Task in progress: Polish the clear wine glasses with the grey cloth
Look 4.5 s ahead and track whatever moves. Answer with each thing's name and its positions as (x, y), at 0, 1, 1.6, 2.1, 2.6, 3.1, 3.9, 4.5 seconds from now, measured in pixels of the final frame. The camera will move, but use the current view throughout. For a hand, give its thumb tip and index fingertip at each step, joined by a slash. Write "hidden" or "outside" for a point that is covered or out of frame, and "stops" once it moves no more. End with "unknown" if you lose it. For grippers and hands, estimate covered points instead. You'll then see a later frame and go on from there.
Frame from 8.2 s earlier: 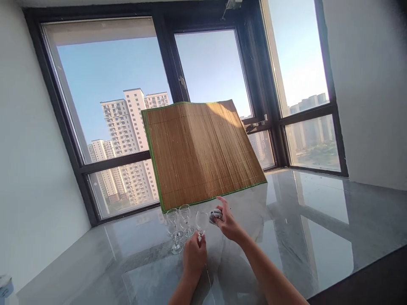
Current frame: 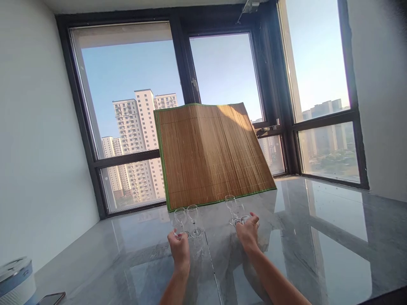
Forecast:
grey cloth: (244, 221) (216, 232) (222, 223) (215, 232) (221, 224) (216, 234) (211, 245) (221, 225)
clear wine glass: (179, 231) (203, 232) (211, 232) (206, 229) (211, 235) (207, 232) (208, 235) (218, 219)
left hand: (183, 233)/(177, 229) (192, 242)/(198, 226) (198, 243)/(206, 230) (194, 237)/(197, 226) (198, 244)/(206, 231) (202, 236)/(201, 225) (200, 238)/(198, 223) (183, 228)/(173, 223)
right hand: (240, 223)/(249, 213) (214, 238)/(212, 223) (221, 224)/(222, 213) (215, 235)/(214, 219) (220, 223)/(222, 212) (218, 235)/(216, 219) (210, 246)/(208, 228) (219, 227)/(221, 215)

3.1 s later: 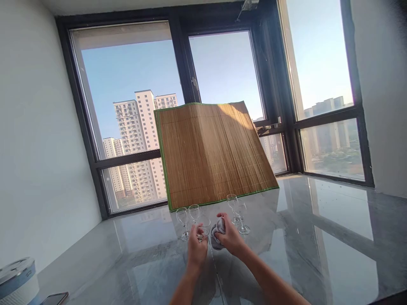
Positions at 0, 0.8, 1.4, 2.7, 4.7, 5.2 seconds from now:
grey cloth: (218, 234) (213, 244) (223, 225) (221, 236) (217, 237) (215, 226)
clear wine glass: (209, 231) (210, 234) (219, 218) (219, 214) (219, 211) (219, 211)
clear wine glass: (182, 220) (182, 220) (182, 220) (182, 222) (184, 222) (200, 227)
left hand: (203, 236)/(202, 225) (202, 238)/(200, 222) (184, 228)/(175, 223) (189, 231)/(185, 225) (189, 228)/(191, 228) (196, 233)/(199, 231)
right hand: (219, 234)/(217, 219) (211, 245)/(210, 228) (221, 226)/(223, 215) (222, 235)/(220, 233) (225, 247)/(215, 238) (215, 232)/(215, 216)

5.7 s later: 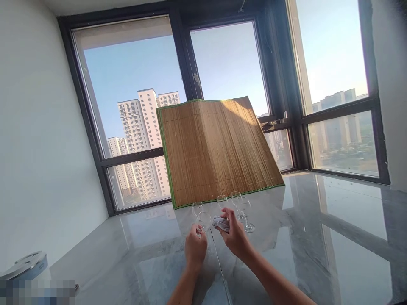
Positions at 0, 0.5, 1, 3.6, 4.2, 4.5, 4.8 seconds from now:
grey cloth: (221, 224) (218, 225) (223, 227) (249, 210) (268, 209) stops
clear wine glass: (206, 225) (212, 228) (216, 233) (218, 232) (231, 224) stops
left hand: (200, 233)/(203, 230) (203, 236)/(206, 231) (206, 238)/(212, 238) (225, 243)/(222, 248) (238, 252)/(239, 236) (207, 225)/(211, 227) (196, 222)/(191, 216)
right hand: (220, 227)/(221, 213) (220, 229)/(215, 217) (222, 225)/(218, 215) (243, 208)/(255, 187) (265, 204)/(272, 191) stops

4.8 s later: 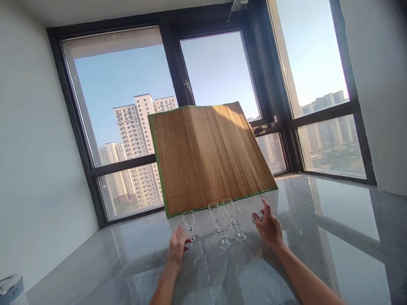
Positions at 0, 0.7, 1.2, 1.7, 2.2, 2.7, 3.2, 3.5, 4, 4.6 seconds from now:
grey cloth: (258, 217) (232, 241) (222, 236) (220, 241) (225, 242) (254, 208) (251, 216) stops
clear wine glass: (190, 227) (209, 245) (210, 250) (210, 245) (213, 244) (208, 246) (200, 243) (196, 246) (149, 254) (150, 247)
left hand: (186, 233)/(182, 226) (197, 245)/(202, 246) (202, 246)/(209, 245) (200, 247)/(204, 249) (208, 251)/(210, 252) (213, 251)/(212, 255) (204, 255)/(203, 257) (200, 257)/(198, 261) (152, 265)/(152, 269) (155, 260)/(149, 276)
right hand: (256, 212)/(262, 200) (227, 238)/(226, 228) (216, 232)/(218, 219) (217, 236)/(218, 223) (219, 237)/(219, 223) (251, 203)/(256, 199) (249, 211)/(251, 206) stops

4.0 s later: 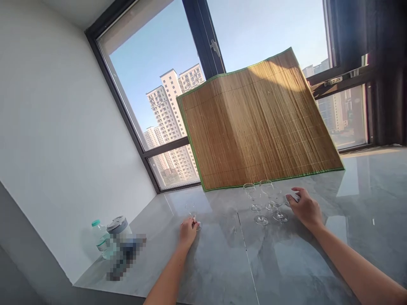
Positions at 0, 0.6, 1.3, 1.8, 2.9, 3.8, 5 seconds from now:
clear wine glass: (251, 197) (251, 197) (251, 197) (251, 197) (251, 197) (221, 209) (202, 207)
clear wine glass: (258, 208) (258, 208) (258, 208) (258, 208) (258, 206) (223, 218) (198, 213)
clear wine glass: (193, 215) (194, 211) (201, 204) stops
left hand: (197, 223)/(197, 226) (198, 220)/(196, 230) (203, 223)/(203, 221) (207, 224)/(208, 215) (274, 231)/(272, 215) (238, 244)/(238, 229) (212, 235)/(213, 225)

